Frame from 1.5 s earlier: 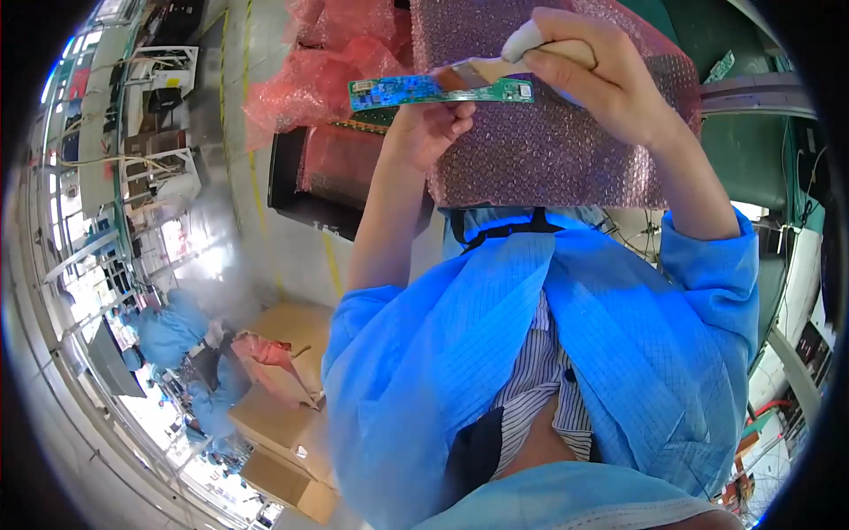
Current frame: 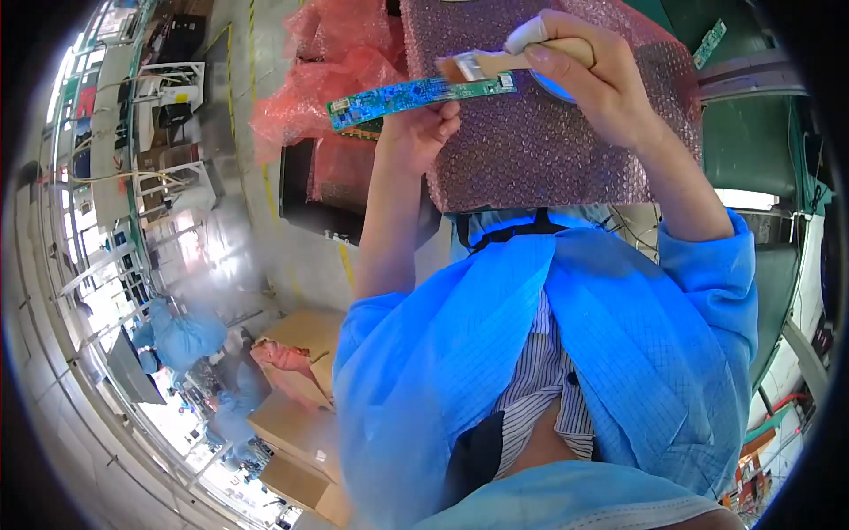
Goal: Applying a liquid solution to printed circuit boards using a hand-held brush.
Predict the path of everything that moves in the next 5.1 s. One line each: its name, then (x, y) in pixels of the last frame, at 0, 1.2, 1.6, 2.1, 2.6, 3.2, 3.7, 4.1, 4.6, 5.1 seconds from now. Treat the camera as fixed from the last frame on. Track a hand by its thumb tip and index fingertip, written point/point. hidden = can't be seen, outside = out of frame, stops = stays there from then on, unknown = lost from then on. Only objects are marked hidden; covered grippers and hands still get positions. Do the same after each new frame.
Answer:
wooden-handled brush: (511, 61) (504, 67) (512, 56) (505, 60) (511, 58) (509, 54) (507, 55) (508, 81) (515, 77) (520, 71)
narrow green circuit board: (422, 94) (411, 87) (401, 95) (402, 107) (402, 114) (393, 117) (389, 124) (392, 121) stops
left hand: (393, 87)/(429, 80) (384, 88)/(419, 78) (385, 93)/(407, 75) (391, 95)/(401, 99) (392, 101)/(402, 94) (379, 99)/(390, 98) (377, 104)/(389, 104) (377, 103)/(391, 103) (383, 99)/(391, 117) (379, 103)/(386, 112)
right hand: (524, 62)/(505, 56) (539, 53)/(516, 45) (540, 51)/(520, 45) (545, 45)/(526, 41) (551, 45)/(533, 44) (552, 40)/(534, 37) (534, 67)/(521, 52) (530, 93)/(521, 81) (535, 84)/(529, 77) (550, 78)/(530, 68)

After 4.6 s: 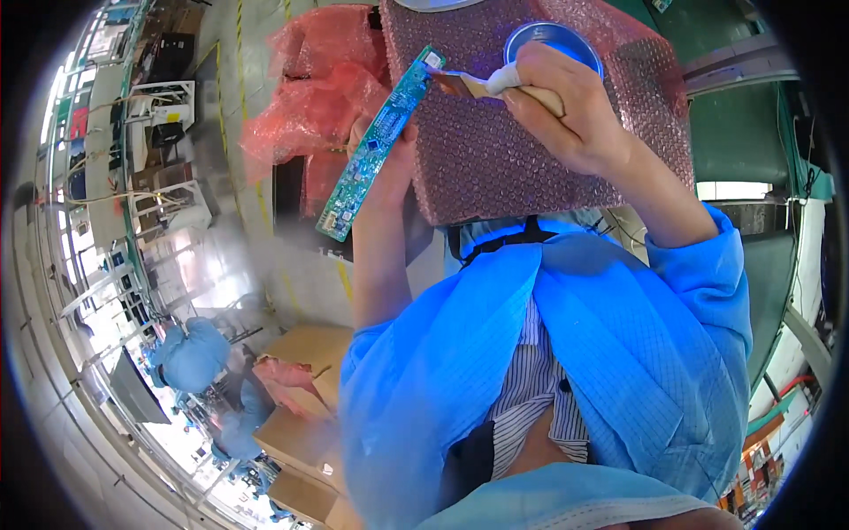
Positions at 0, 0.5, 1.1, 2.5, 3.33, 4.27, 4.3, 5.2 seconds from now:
wooden-handled brush: (494, 89) (498, 83) (510, 82) (687, 117) (757, 275) (753, 270) (753, 269) (728, 136)
narrow green circuit board: (378, 140) (378, 137) (391, 113) (459, 137) (725, 113) (720, 120) (716, 116) hidden
left hand: (365, 117)/(374, 134) (361, 122)/(369, 130) (368, 115)/(395, 95) (442, 122)/(452, 111) (724, 119)/(722, 104) (720, 119)/(715, 102) (718, 112)/(712, 97) (344, 195)/(338, 189)
right hand: (515, 95)/(508, 88) (529, 88)/(508, 79) (547, 74)/(521, 68) (724, 140)/(716, 119) (762, 306)/(763, 295) (760, 303)/(761, 293) (760, 302)/(761, 292) (759, 172)/(749, 153)

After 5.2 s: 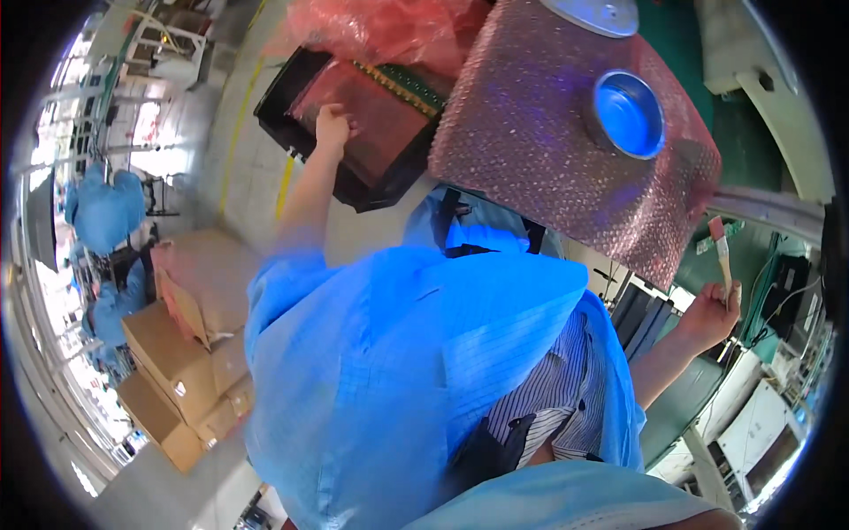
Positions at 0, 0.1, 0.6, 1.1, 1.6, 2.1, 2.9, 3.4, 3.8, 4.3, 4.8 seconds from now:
wooden-handled brush: (724, 260) (724, 245) (728, 223) (719, 209) (700, 186) (694, 186) (697, 189) (680, 168) (680, 179) (665, 145) (658, 147)
wide green circuit board panel: hidden hidden hidden (476, 32) (476, 32) (492, 47) (471, 40) (391, 60) (327, 59) (337, 104) (463, 129)
crumpled pink bubble wrap: (378, 29) (378, 29) (378, 29) (375, 20) (371, 33) (388, 46) stops
left hand: (351, 111)/(349, 103) (356, 109)/(355, 103) (454, 44)/outside (419, 21)/(406, 11) (393, 34)/(382, 28) (477, 35)/(479, 25) (456, 31)/(450, 7) (372, 52)/(364, 37) (300, 49)/(325, 25) (302, 108)/(329, 82) (439, 110)/(471, 114)
right hand: (735, 299)/(733, 282) (739, 289)/(736, 268) (748, 255)/(746, 245) (742, 239)/(741, 232) (729, 216)/(727, 205) (724, 205)/(719, 195) (728, 214)/(724, 202) (714, 193)/(711, 180) (712, 207)/(708, 191) (697, 168)/(690, 158) (678, 149)/(671, 143)

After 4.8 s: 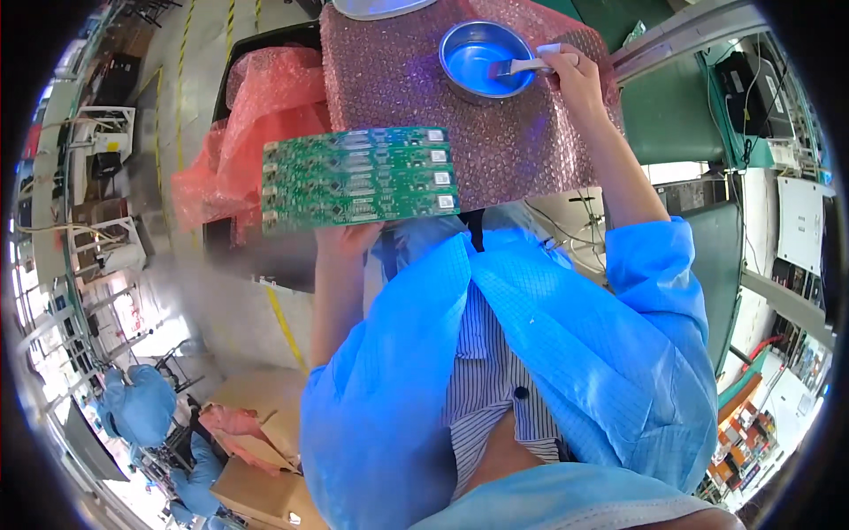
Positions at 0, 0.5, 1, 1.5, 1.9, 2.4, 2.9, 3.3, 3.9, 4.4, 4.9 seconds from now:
wooden-handled brush: (531, 65) (569, 67) (566, 65) (456, 109) (471, 117) (460, 124) (476, 108) (499, 107) (496, 111) (463, 133) (523, 78)
wide green circuit board panel: (359, 178) (411, 153) (433, 149) (441, 152) (437, 153) (437, 156) (432, 150) (420, 149) (398, 145) (404, 140) (394, 159)
left hand: (328, 178)/(355, 163) (378, 144)/(415, 132) (404, 143)/(430, 137) (418, 134)/(448, 128) (407, 133)/(443, 124) (402, 136)/(434, 127) (394, 139)/(428, 132) (385, 136)/(414, 128) (353, 134)/(380, 119) (364, 131)/(401, 119) (356, 153)/(386, 141)
right hand: (548, 52)/(539, 52) (603, 58)/(593, 53) (606, 65)/(596, 52) (505, 123)/(487, 106) (508, 122)/(492, 108) (504, 130)/(486, 114) (522, 101)/(502, 90) (531, 97)/(512, 88) (526, 106)/(506, 97) (519, 115)/(496, 109) (548, 77)/(534, 70)

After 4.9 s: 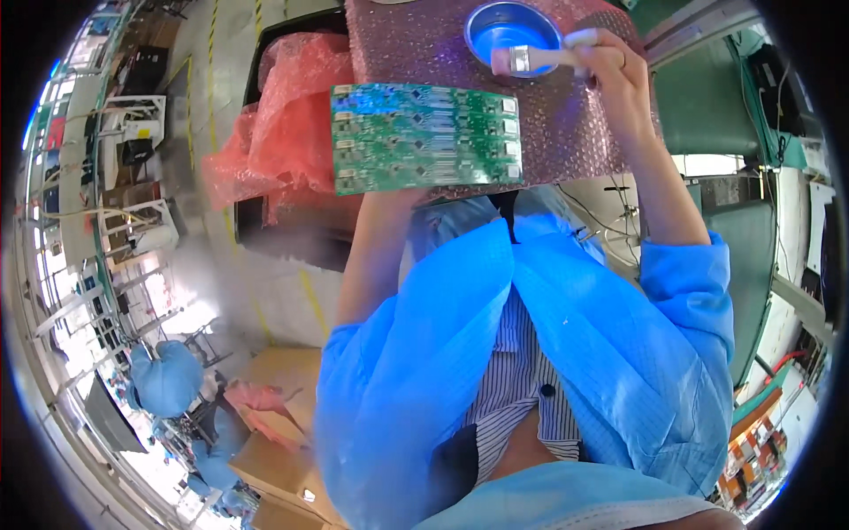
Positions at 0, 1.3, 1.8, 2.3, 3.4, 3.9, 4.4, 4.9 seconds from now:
wooden-handled brush: (552, 57) (590, 60) (474, 125) (506, 115) (535, 99) (528, 102) (504, 81) (498, 130)
wide green circuit board panel: (426, 138) (465, 127) (467, 129) (469, 130) (454, 129) (450, 126) (451, 136) (443, 132)
left hand: (387, 131)/(417, 120) (433, 126)/(462, 120) unknown
right hand: (577, 56)/(563, 49) (636, 63)/(624, 48) (520, 138)/(503, 123) (538, 105)/(523, 97) (572, 89)/(552, 81) (562, 91)/(541, 82) (550, 73)/(527, 64) (544, 103)/(525, 102)

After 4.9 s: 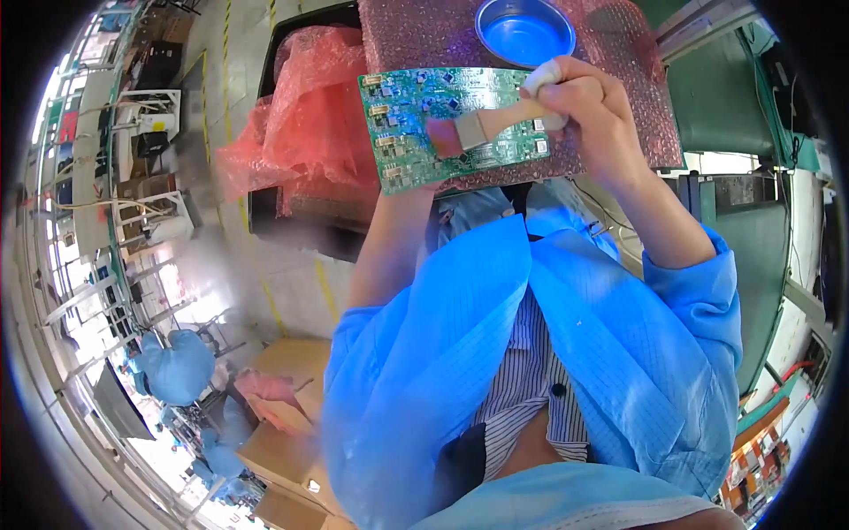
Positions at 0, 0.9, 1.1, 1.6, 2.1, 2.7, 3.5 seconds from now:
wooden-handled brush: (504, 119) (542, 80) (514, 108) (558, 60) (572, 44) (631, 49) (474, 142)
wide green circuit board panel: (452, 125) (448, 129) (449, 124) (448, 118) (446, 133) (461, 127) (474, 120)
left hand: (398, 102)/(432, 86) (394, 102)/(429, 87) (402, 100)/(436, 88) (408, 110)/(437, 102) (406, 119)/(444, 112) (424, 114)/(457, 107) (460, 110)/(501, 101)
right hand: (549, 92)/(530, 92) (572, 62)/(552, 58) (554, 86)/(532, 85) (593, 53)/(576, 49) (585, 33)/(581, 33) (658, 43)/(649, 37) (524, 156)/(504, 140)

